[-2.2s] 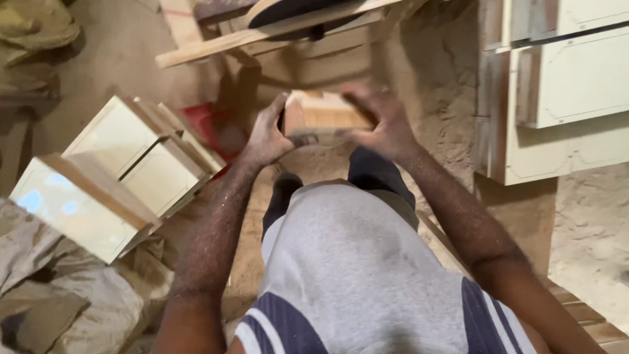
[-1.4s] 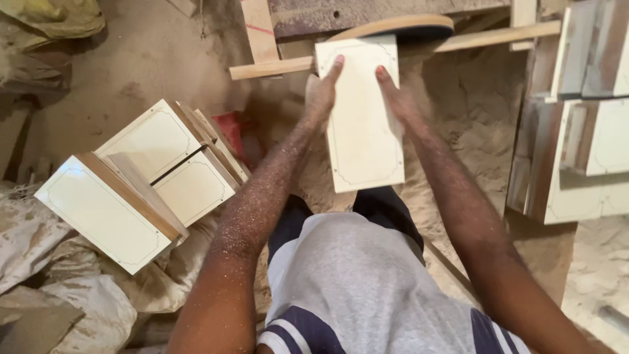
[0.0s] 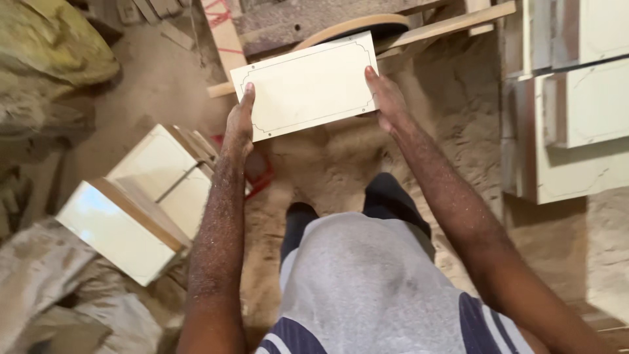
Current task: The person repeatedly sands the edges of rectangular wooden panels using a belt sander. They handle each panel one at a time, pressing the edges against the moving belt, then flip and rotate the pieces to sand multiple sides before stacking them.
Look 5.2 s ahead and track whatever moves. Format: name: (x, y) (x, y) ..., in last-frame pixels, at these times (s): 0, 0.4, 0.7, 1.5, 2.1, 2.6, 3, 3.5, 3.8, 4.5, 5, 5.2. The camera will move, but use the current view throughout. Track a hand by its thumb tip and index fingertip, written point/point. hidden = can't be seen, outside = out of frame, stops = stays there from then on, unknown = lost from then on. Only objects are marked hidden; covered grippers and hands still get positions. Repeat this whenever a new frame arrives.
cream-faced rectangular wooden panel: (307, 87) (315, 83) (330, 74) (388, 63) (334, 92) (280, 80) (346, 72) (427, 82) (383, 156) (329, 110) (330, 107) (336, 105)
left hand: (249, 88)/(263, 96) (260, 79)/(271, 87) (273, 70)/(282, 82) (327, 49)/(310, 74) (279, 95)/(271, 90) (229, 76)/(240, 86) (292, 70)/(299, 82) (374, 74)/(348, 87) (380, 144)/(347, 102) (300, 67)/(303, 76) (301, 62)/(295, 79) (305, 58)/(299, 76)
right hand: (369, 70)/(359, 74) (375, 57)/(368, 67) (389, 47)/(380, 57) (454, 28)/(442, 41) (400, 79)/(397, 71) (337, 53)/(336, 57) (409, 47)/(399, 54) (489, 64)/(490, 67) (396, 152)/(398, 120) (340, 68)/(346, 74) (339, 63)/(351, 78) (341, 57)/(352, 70)

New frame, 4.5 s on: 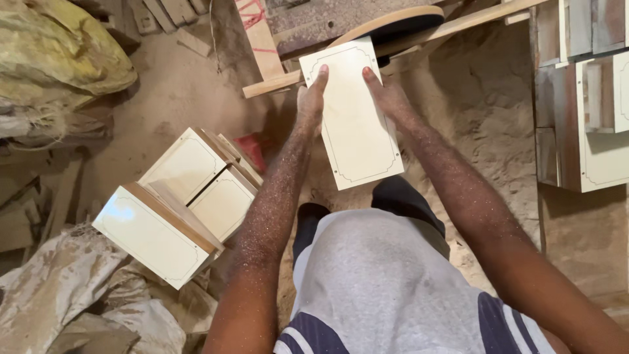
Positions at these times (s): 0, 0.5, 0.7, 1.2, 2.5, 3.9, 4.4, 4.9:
cream-faced rectangular wooden panel: (352, 113) (344, 109) (346, 105) (380, 90) (347, 75) (405, 52) (451, 137) (398, 107)
left hand: (325, 69)/(326, 79) (326, 65)/(318, 82) (330, 60)/(322, 78) (367, 42)/(336, 65) (294, 75)/(306, 83) (352, 47)/(335, 71) (381, 158)/(358, 112) (343, 97)/(330, 90)
right hand: (366, 71)/(370, 78) (365, 66)/(374, 83) (369, 60)/(377, 74) (409, 48)/(405, 60) (407, 56)/(392, 65) (481, 35)/(460, 47) (480, 148)/(490, 132) (458, 107)/(446, 97)

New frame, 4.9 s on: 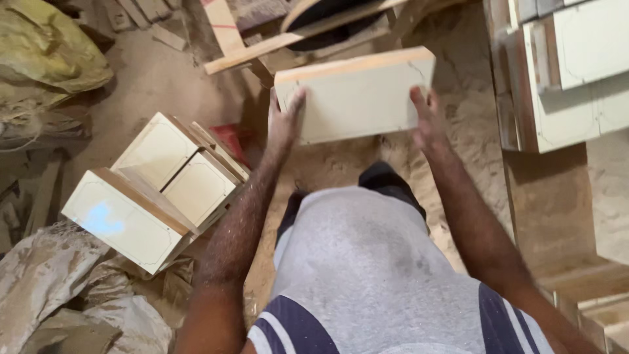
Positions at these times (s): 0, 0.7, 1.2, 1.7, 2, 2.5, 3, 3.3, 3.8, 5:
cream-faced rectangular wooden panel: (354, 98) (316, 66) (376, 61) (422, 113) (428, 161) outside outside outside stops
cream-faced rectangular wooden panel: (124, 220) (124, 220) (124, 220) (124, 220) (124, 220) (124, 220) (124, 220) (124, 220) (124, 220) (196, 196)
left hand: (303, 93)/(292, 87) (256, 62)/(270, 72) (310, 52)/(291, 78) (359, 136)/(339, 107) (433, 194)/(422, 143) (374, 172)/(369, 151) (354, 166)/(349, 151) (345, 158)/(338, 142) (320, 170)/(312, 154) (260, 213)/(189, 196)
right hand: (419, 92)/(409, 83) (368, 34)/(365, 46) (429, 24)/(421, 35) (489, 116)/(495, 110) (473, 152)/(428, 136) outside/(623, 156) outside outside outside (310, 186)/(300, 151)

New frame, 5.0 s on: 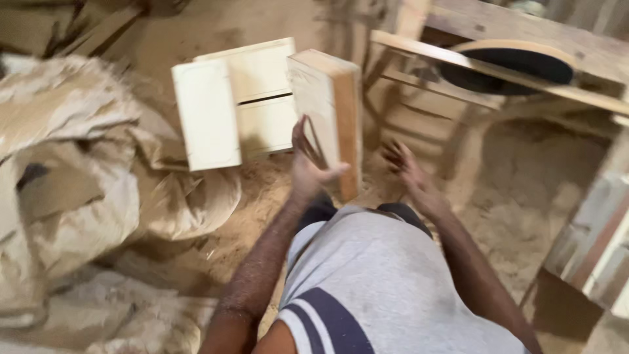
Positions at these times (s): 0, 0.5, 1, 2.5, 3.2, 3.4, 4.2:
cream-faced rectangular wooden panel: (326, 120) (457, 153) (437, 109) (455, 103) (481, 113) (454, 103) (461, 95)
left hand: (349, 169)/(304, 117) (462, 123)/(427, 101) (440, 59)/(431, 72) (460, 51)/(426, 67) (473, 123)/(476, 55) (415, 85)/(391, 81) (425, 67)/(414, 79)
right hand: (398, 175)/(401, 144) (491, 143)/(478, 133) (482, 78)/(466, 83) (499, 70)/(481, 87) (501, 142)/(523, 117) (522, 125)/(508, 116) (514, 108)/(495, 118)

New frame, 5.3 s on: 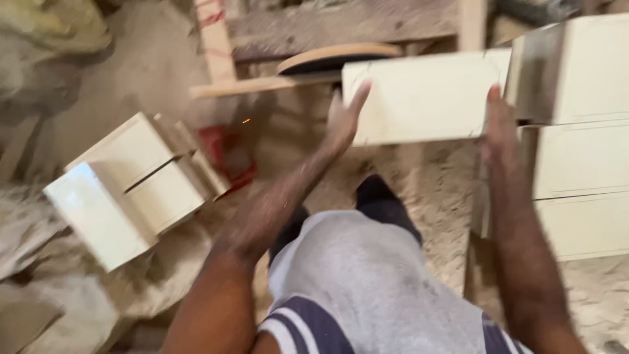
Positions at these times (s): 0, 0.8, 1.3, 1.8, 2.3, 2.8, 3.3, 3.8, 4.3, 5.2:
cream-faced rectangular wooden panel: (426, 98) (301, 100) (376, 100) (434, 133) (350, 137) (343, 119) (350, 119) (360, 122) (373, 146) (318, 100)
left hand: (367, 90)/(345, 90) (254, 92)/(262, 102) (324, 92)/(320, 104) (402, 113)/(371, 102) (338, 99)/(332, 94) (321, 74)/(323, 87) (325, 72)/(315, 89) (336, 71)/(321, 90) (373, 134)/(352, 100) (271, 90)/(282, 97)
right hand: (498, 92)/(478, 95) (363, 90)/(360, 94) (441, 88)/(425, 99) (488, 111)/(538, 90) (378, 110)/(370, 107) (360, 78)/(365, 91) (363, 78)/(364, 90) (376, 80)/(375, 91) (400, 135)/(436, 94) (374, 88)/(365, 91)

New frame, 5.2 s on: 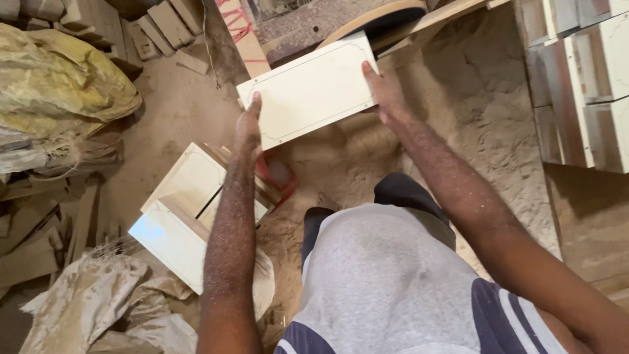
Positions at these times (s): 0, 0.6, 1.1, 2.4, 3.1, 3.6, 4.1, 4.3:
cream-faced rectangular wooden panel: (310, 90) (345, 74) (387, 59) (462, 134) outside outside hidden hidden
left hand: (255, 94)/(270, 97) (285, 77)/(295, 87) (321, 59)/(305, 83) (437, 151)/(410, 112) (422, 177)/(417, 155) (303, 190)/(275, 176) (190, 193)/(131, 215) (189, 203)/(145, 217)
right hand: (364, 63)/(357, 69) (403, 44)/(394, 52) (445, 27)/(433, 35) (509, 153)/(525, 132) outside outside (425, 171)/(429, 160) (408, 178)/(415, 167)

